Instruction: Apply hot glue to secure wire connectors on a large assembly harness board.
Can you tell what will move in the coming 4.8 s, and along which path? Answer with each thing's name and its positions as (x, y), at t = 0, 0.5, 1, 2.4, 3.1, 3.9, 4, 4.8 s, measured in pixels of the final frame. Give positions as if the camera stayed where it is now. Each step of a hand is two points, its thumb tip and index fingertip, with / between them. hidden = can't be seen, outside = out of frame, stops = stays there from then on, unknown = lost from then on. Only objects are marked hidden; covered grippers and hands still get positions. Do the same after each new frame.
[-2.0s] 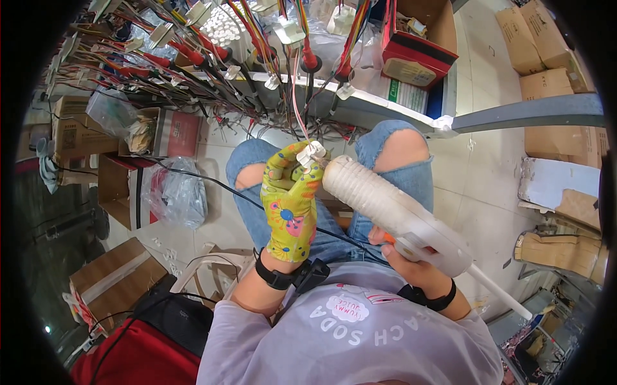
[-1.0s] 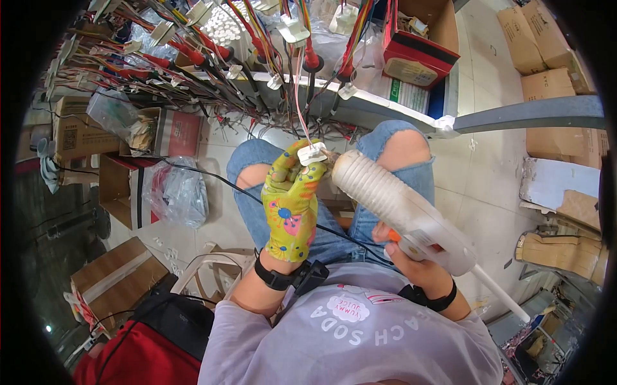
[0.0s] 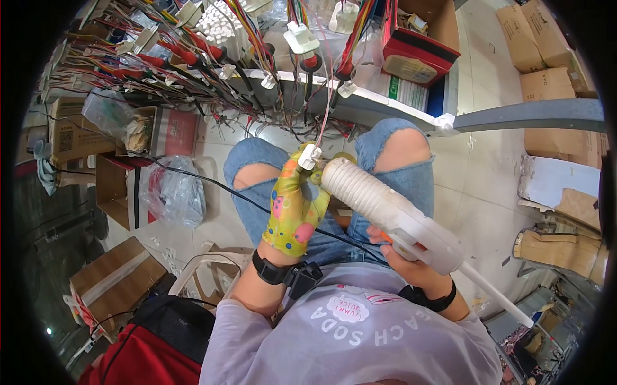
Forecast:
white hot glue gun: (395, 217) (396, 216) (396, 216) (396, 218) (402, 213) (426, 189) (429, 184) (426, 182)
small white two-wire connector: (309, 157) (307, 157) (307, 158) (308, 158) (308, 160) (296, 78) stops
wide white multi-wire connector: hidden hidden hidden hidden hidden (269, 6) (269, 6) (255, 15)
left hand: (317, 176)/(316, 154) (322, 185)/(309, 153) (320, 181)/(312, 152) (331, 198)/(309, 151) (288, 165)/(309, 151) (284, 103)/(276, 83) (258, 82)/(257, 61) (247, 34)/(243, 13)
right hand: (383, 248)/(378, 233) (387, 245)/(379, 233) (388, 247)/(380, 237) (382, 252)/(384, 241) (391, 248)/(383, 233) (403, 233)/(403, 191) (403, 230)/(407, 184) (403, 234)/(419, 163)

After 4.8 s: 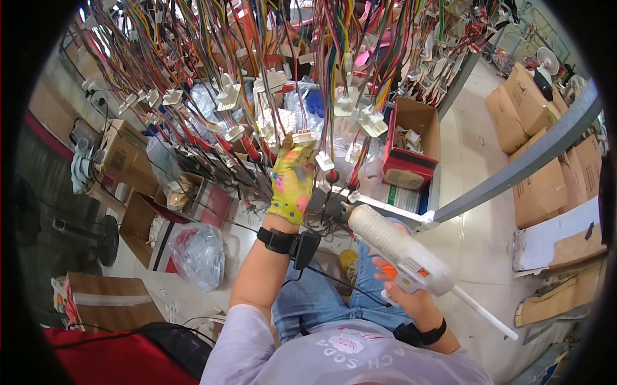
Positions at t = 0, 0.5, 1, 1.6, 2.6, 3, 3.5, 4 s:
white hot glue gun: (401, 250) (391, 258) (384, 265) (379, 274) (382, 275) (384, 275) stops
wide white multi-wire connector: (304, 138) (304, 182) (315, 208) (312, 213) stops
left hand: (299, 151)/(297, 135) (300, 198)/(292, 178) (315, 220)/(305, 203) (313, 224)/(299, 210) stops
right hand: (387, 285)/(396, 240) (378, 293)/(382, 252) (371, 296)/(372, 274) (375, 292)/(368, 285) (374, 291)/(367, 285) (378, 291)/(370, 285) stops

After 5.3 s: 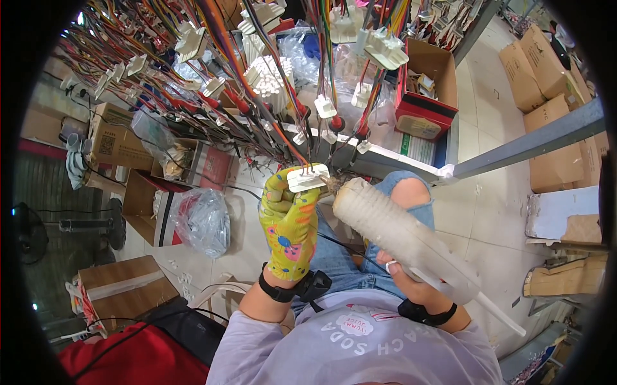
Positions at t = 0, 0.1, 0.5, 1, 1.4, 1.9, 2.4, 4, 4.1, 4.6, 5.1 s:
wide white multi-wire connector: (308, 178) (308, 178) (309, 177) (303, 172) (301, 179) (302, 181) (303, 182) (306, 184) (307, 184) (306, 182) (302, 153)
left hand: (309, 189)/(296, 169) (309, 189)/(295, 169) (309, 188)/(294, 168) (286, 181)/(298, 156) (275, 186)/(303, 162) (276, 185)/(302, 162) (278, 186)/(307, 162) (285, 182)/(312, 165) (285, 182)/(312, 164) (286, 186)/(307, 165) (292, 165)/(302, 146)
right hand: (396, 261)/(392, 258) (395, 262)/(390, 258) (396, 261)/(389, 255) (392, 270)/(395, 245) (391, 265)/(384, 251) (395, 261)/(388, 254) (396, 262)/(390, 253) (394, 263)/(387, 249) (395, 262)/(387, 249) (392, 267)/(388, 255) (396, 267)/(393, 237)

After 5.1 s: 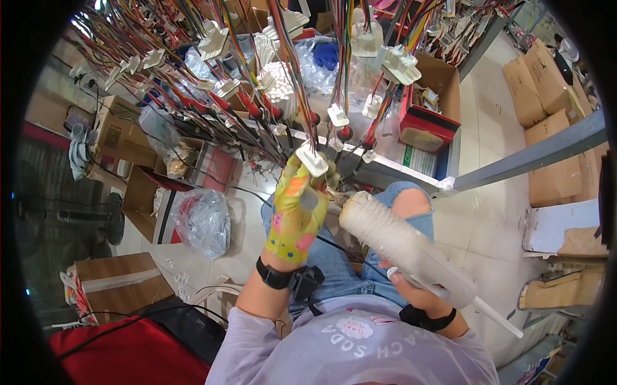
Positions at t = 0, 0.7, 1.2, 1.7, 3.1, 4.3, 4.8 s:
white hot glue gun: (408, 250) (423, 230) (416, 220) (393, 220) (373, 219) stops
wide white multi-wire connector: (312, 159) (309, 109) stops
small white two-wire connector: (308, 144) (308, 144) (310, 149) (302, 181) (303, 185) stops
left hand: (302, 170)/(311, 152) (308, 160)/(298, 146) (312, 142)/(319, 144) (300, 179)/(302, 167) (311, 189)/(305, 173) (309, 189)/(306, 174) (309, 190)/(307, 178)
right hand: (396, 274)/(394, 244) (400, 265)/(399, 234) (396, 256)/(408, 212) (378, 259)/(386, 218) (362, 255)/(361, 226) (363, 259)/(362, 227) (364, 262)/(364, 230)

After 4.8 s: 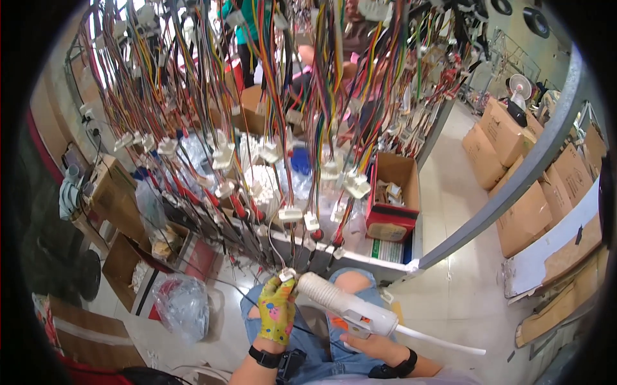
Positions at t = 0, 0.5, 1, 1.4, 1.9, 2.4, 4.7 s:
left hand: (289, 282)/(286, 272) (289, 281)/(283, 268) (290, 284)/(282, 270) (289, 284)/(282, 272) (289, 285)/(282, 272) (287, 285)/(280, 272) (288, 296)/(280, 275)
right hand: (341, 339)/(339, 313) (342, 340)/(338, 320) (342, 341)/(338, 323) (342, 339)/(338, 326) (343, 339)/(338, 328) (343, 338)/(339, 327) (344, 340)/(342, 325)

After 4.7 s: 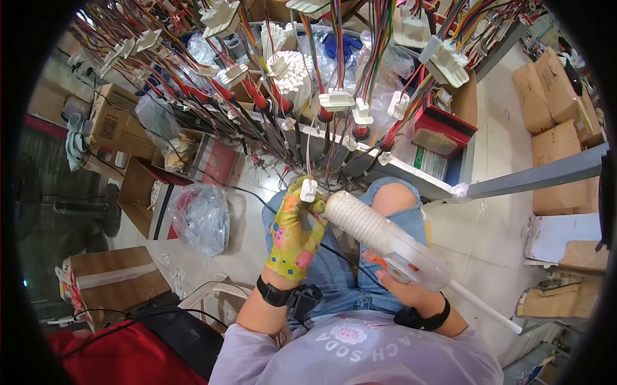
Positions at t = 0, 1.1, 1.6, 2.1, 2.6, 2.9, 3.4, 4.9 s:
white hot glue gun: (389, 243) (389, 244) (382, 249) (379, 253) (398, 237) (406, 234) (410, 233) (412, 231)
small white two-wire connector: (308, 191) (308, 195) (307, 196) (309, 195) (318, 165) (319, 131) hidden hidden
wide white multi-wire connector: (278, 67) (278, 67) (278, 67) (278, 67) (278, 67) (278, 67) (279, 66) (288, 155)
left hand: (318, 211)/(309, 183) (327, 224)/(313, 190) (328, 229)/(311, 191) (315, 212)/(306, 186) (313, 173)/(316, 161) (304, 150)/(306, 141) (268, 77)/(286, 70) (293, 163)/(287, 146)
right hand: (379, 273)/(379, 254) (378, 272)/(374, 254) (375, 278)/(374, 261) (376, 277)/(372, 257) (382, 272)/(381, 239) (387, 271)/(392, 232) (389, 272)/(399, 228) (389, 276)/(397, 229)

